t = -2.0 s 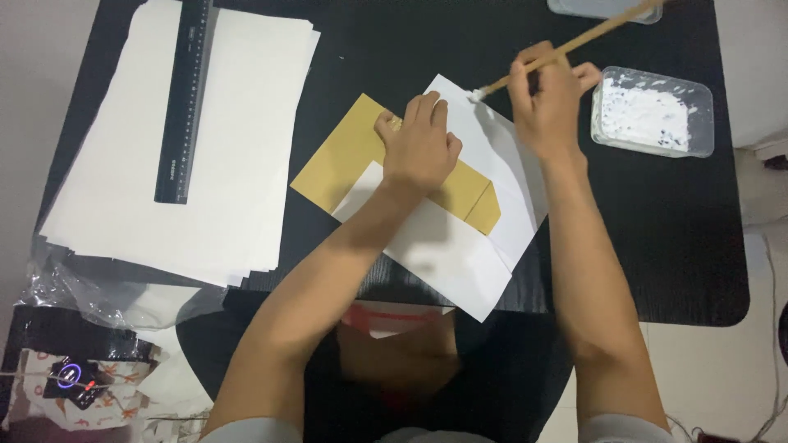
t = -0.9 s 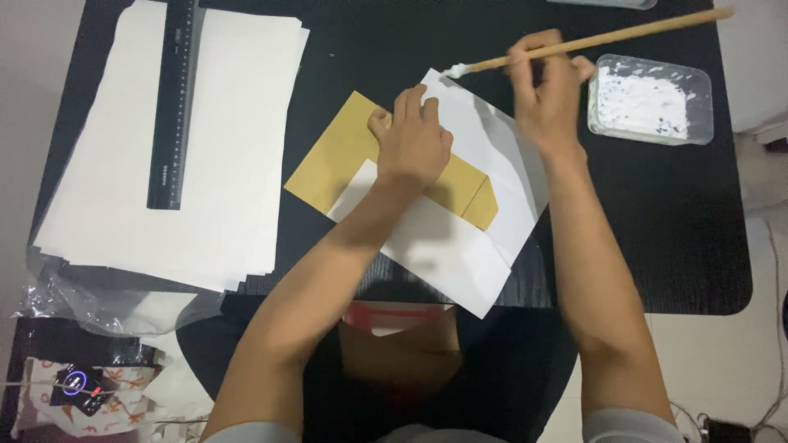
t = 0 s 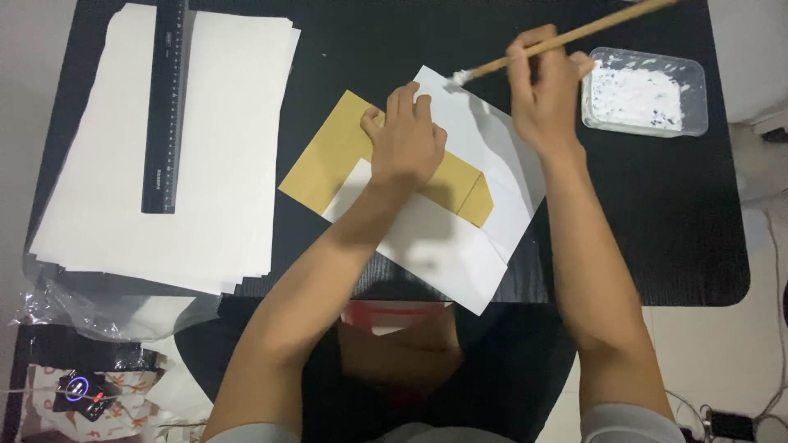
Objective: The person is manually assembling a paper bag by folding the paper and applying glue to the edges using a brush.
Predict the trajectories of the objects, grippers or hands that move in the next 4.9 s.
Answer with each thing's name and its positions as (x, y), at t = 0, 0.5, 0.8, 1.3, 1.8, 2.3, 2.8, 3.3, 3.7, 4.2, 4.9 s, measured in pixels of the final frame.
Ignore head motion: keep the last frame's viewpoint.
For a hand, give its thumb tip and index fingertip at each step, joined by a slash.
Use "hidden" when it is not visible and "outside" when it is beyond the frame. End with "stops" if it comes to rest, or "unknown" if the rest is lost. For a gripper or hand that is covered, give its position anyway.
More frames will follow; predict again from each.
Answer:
long wooden glue brush: (564, 39) (562, 46) (550, 52) (556, 50) (566, 46) (558, 51) (569, 39) (625, 79) (621, 94) (619, 79) (597, 67)
left hand: (434, 128)/(424, 103) (432, 128)/(424, 102) (433, 127)/(424, 101) (432, 129)/(424, 103) (434, 128)/(426, 102) (434, 128)/(426, 102) (437, 128)/(428, 105) (439, 128)/(430, 104) (442, 131)/(440, 103) (442, 131)/(441, 111) (443, 131)/(442, 111)
right hand: (513, 49)/(508, 52) (528, 50)/(519, 59) (537, 66)/(533, 71) (525, 62)/(520, 68) (520, 58)/(515, 63) (527, 60)/(522, 65) (534, 45)/(533, 45) (552, 83)/(549, 85) (557, 100)/(549, 101) (583, 82)/(577, 89) (562, 70)/(559, 82)

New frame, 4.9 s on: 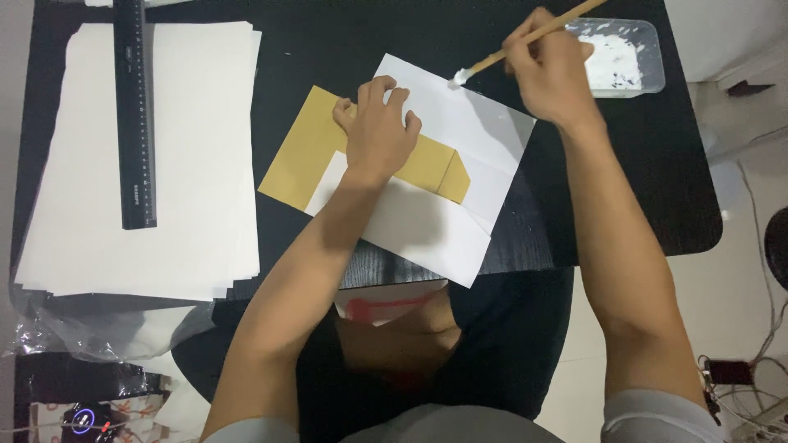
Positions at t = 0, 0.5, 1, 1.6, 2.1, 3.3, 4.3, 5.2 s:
long wooden glue brush: (545, 30) (547, 35) (551, 37) (563, 48) (551, 40) (599, 61) (584, 51) (617, 62)
right hand: (513, 38)/(512, 50) (514, 45)/(512, 55) (520, 49)/(518, 55) (519, 65)/(516, 72) (511, 58)/(511, 67) (571, 74)/(571, 82) (545, 63)/(544, 70) (596, 62)/(594, 70)

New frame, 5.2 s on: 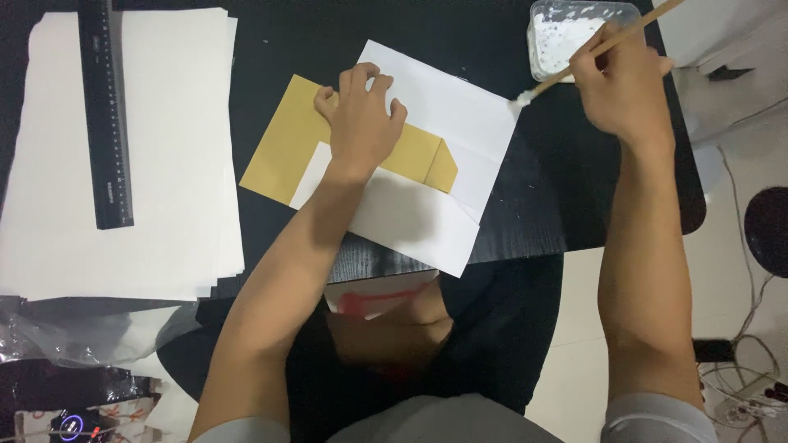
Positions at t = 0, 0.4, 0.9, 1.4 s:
long wooden glue brush: (601, 49) (598, 48) (598, 42) (621, 49)
right hand: (581, 50)/(579, 58) (554, 66)/(555, 72) (548, 56)/(547, 56) (581, 68)/(580, 72)

